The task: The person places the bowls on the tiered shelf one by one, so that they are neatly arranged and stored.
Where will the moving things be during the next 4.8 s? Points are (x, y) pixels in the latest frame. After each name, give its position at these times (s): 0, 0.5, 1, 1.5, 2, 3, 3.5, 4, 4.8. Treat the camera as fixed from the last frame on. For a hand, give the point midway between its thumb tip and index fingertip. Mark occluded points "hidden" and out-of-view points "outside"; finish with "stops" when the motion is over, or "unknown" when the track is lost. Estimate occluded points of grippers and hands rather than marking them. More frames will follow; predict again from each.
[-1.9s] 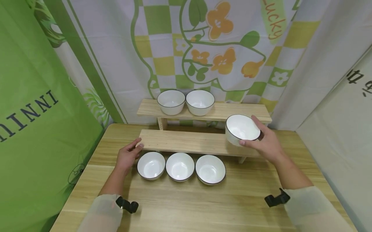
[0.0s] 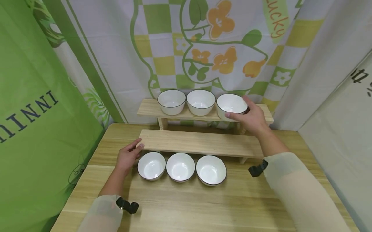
right hand: (238, 104) (237, 102) (238, 102) (241, 105) (246, 111) (241, 126) (237, 133) (233, 143) (225, 160)

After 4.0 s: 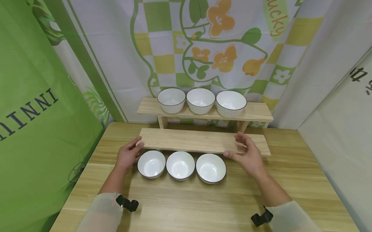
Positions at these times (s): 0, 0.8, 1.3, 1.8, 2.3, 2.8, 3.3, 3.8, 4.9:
white bowl with dark rim: (211, 168) (211, 168) (211, 168) (211, 168) (211, 168) (213, 169) (217, 166) (220, 160) (225, 145)
right hand: (233, 142) (225, 158) (221, 166) (217, 169) (216, 168) (219, 168) (223, 165) (226, 159) (231, 144)

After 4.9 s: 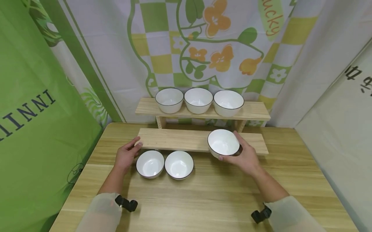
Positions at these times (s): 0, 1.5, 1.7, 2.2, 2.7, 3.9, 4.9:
white bowl with dark rim: (223, 144) (226, 136) stops
left hand: (144, 139) (144, 140) (144, 140) (144, 140) (144, 140) (140, 139) (151, 161)
right hand: (229, 143) (235, 137) (237, 138) (249, 138) (256, 139) (256, 140) unknown

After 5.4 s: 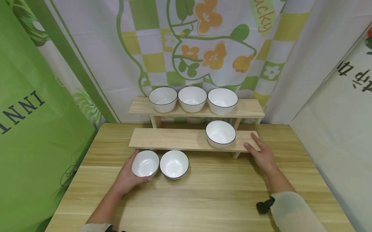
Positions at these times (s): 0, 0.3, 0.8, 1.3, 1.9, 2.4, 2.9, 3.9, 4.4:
white bowl with dark rim: (145, 164) (146, 164) (144, 164) (144, 159) (148, 153) (157, 148) (166, 143) (182, 140) (187, 136)
left hand: (148, 163) (148, 163) (148, 162) (147, 159) (151, 152) (161, 146) (169, 142) (185, 137) (189, 134)

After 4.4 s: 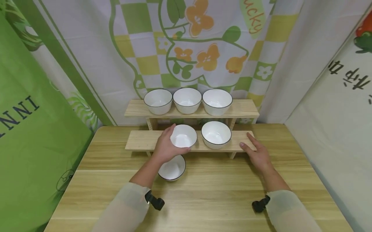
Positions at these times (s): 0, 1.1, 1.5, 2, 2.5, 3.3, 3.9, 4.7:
left hand: (185, 135) (186, 133) (182, 134) (175, 140) (171, 148) (170, 163) (172, 167) (171, 166)

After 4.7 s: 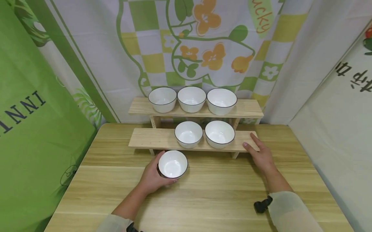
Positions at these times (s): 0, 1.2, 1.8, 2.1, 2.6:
white bowl with dark rim: (173, 164) (163, 152) (159, 141) (159, 136) (159, 133)
left hand: (174, 165) (163, 153) (160, 142) (159, 137) (160, 133)

